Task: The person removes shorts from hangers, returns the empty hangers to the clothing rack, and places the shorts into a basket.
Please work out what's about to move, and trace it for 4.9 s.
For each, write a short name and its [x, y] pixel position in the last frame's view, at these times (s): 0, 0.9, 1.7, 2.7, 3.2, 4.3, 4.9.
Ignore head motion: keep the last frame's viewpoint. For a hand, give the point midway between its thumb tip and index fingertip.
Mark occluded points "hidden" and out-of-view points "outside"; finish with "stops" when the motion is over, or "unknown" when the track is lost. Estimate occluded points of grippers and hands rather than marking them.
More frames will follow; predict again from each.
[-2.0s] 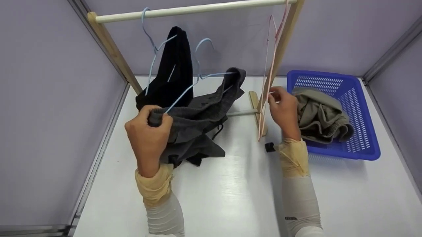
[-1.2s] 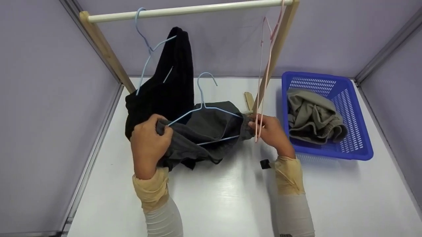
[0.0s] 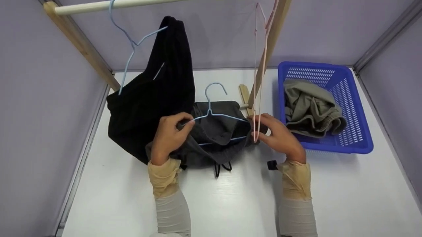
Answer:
light blue wire hanger: [210, 115] [213, 112] [222, 113] [225, 112] [232, 110] [223, 114] [220, 116]
left hand: [195, 120] [199, 118] [196, 120] [173, 123] [172, 122] [184, 127] [191, 126]
right hand: [249, 125] [245, 120] [245, 121] [246, 122] [249, 121] [243, 124] [241, 125]

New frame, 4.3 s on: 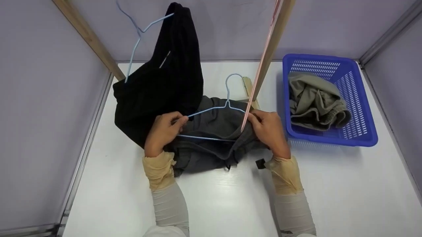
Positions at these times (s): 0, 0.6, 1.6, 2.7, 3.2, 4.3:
light blue wire hanger: [228, 107] [224, 109] [212, 112] [200, 110] [195, 110] [185, 109]
left hand: [188, 120] [195, 118] [213, 115] [202, 114] [196, 114] [188, 111]
right hand: [247, 116] [245, 118] [241, 119] [256, 109] [259, 107] [261, 106]

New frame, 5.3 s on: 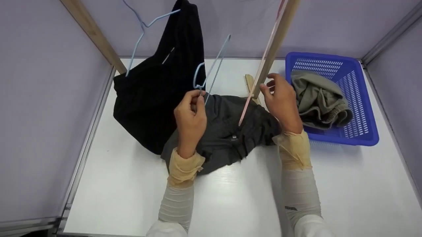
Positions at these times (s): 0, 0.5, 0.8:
light blue wire hanger: [201, 89] [221, 53] [234, 30]
left hand: [204, 94] [224, 61] [237, 38]
right hand: [265, 80] [274, 52] [270, 55]

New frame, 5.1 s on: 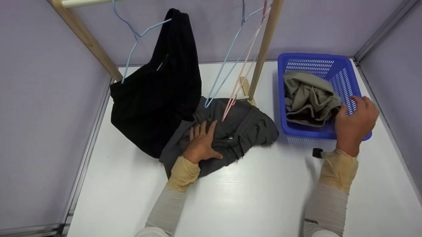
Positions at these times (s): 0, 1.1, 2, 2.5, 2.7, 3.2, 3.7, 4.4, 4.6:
dark gray shorts: [226, 135] [226, 135] [236, 143] [256, 152] [259, 156] [256, 152] [259, 155] [255, 154] [254, 155]
left hand: [220, 137] [218, 138] [241, 129] [246, 131] [244, 131] [241, 129] [260, 132] [258, 142] [254, 141]
right hand: [346, 98] [358, 108] stops

